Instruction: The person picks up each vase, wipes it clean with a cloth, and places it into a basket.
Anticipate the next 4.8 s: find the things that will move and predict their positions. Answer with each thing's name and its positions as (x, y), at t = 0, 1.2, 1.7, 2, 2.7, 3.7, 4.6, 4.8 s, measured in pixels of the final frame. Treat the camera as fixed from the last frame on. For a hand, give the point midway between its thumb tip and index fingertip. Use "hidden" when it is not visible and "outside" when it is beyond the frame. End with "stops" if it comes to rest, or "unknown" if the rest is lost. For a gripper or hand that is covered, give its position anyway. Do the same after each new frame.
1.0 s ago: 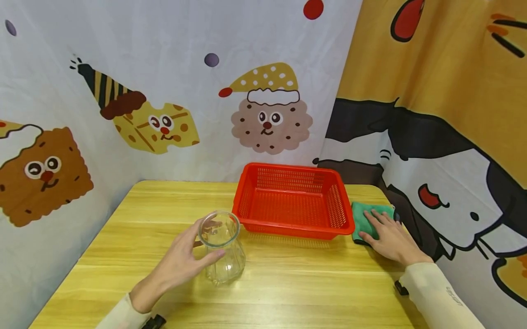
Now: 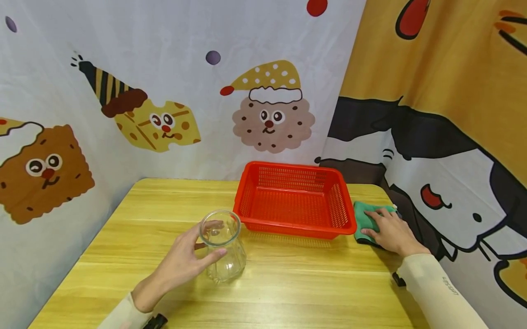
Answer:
clear glass vase: (223, 247) (226, 247) (232, 247) (234, 247) (247, 250) stops
green cloth with black edge: (373, 222) (381, 220) (379, 214) (372, 213) (340, 226) (282, 249) (280, 258) (278, 260)
left hand: (226, 238) (230, 238) (235, 237) (237, 237) (250, 240) stops
right hand: (366, 223) (389, 220) (391, 213) (383, 212) (348, 226) (283, 239) (273, 249) (271, 249)

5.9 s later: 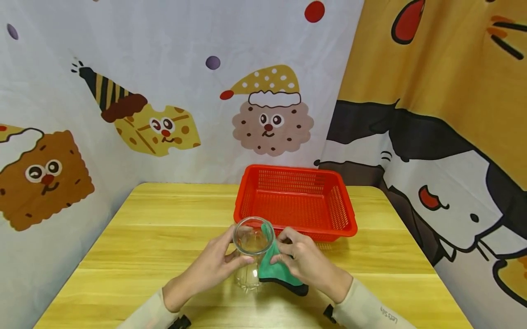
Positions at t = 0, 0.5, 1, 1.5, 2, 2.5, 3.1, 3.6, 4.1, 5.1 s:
green cloth with black edge: (277, 264) (279, 267) (282, 273) (284, 275) (284, 277) (284, 276) (282, 267) (281, 262) (281, 259) (282, 256)
right hand: (273, 257) (275, 258) (280, 272) (279, 274) (275, 260) (276, 257) (275, 252) (275, 246) (277, 241) (280, 238)

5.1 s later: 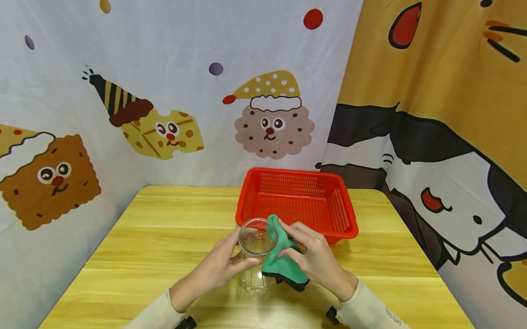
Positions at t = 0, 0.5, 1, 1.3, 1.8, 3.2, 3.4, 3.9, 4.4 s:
green cloth with black edge: (282, 256) (281, 256) (281, 257) (280, 257) (279, 261) (283, 274) (284, 276) stops
right hand: (279, 238) (277, 240) (274, 243) (272, 246) (273, 251) (277, 260) stops

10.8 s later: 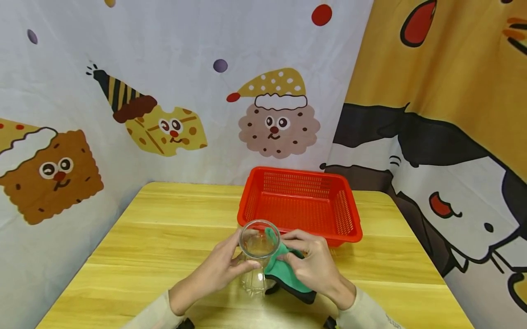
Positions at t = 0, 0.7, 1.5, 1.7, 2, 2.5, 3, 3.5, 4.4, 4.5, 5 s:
green cloth with black edge: (285, 267) (286, 264) (284, 267) (283, 268) (283, 267) (281, 268) (280, 268) (282, 272) (286, 278) (288, 279) (290, 281)
right hand: (277, 251) (281, 248) (280, 248) (280, 249) (280, 246) (279, 251) (276, 255) (277, 259) (278, 267) (279, 268) (282, 272)

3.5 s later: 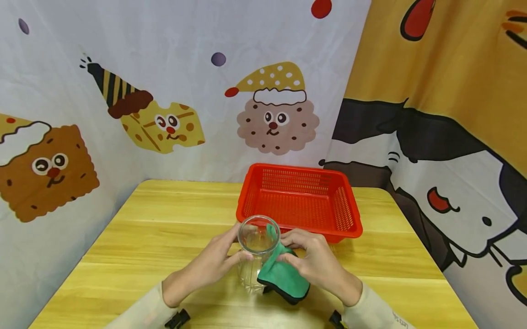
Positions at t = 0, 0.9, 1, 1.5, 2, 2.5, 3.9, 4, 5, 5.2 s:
green cloth with black edge: (282, 269) (287, 274) stops
right hand: (277, 255) (279, 264) (279, 265) (282, 269) (282, 269) (281, 270) (281, 269) (281, 269) (281, 262) (281, 262)

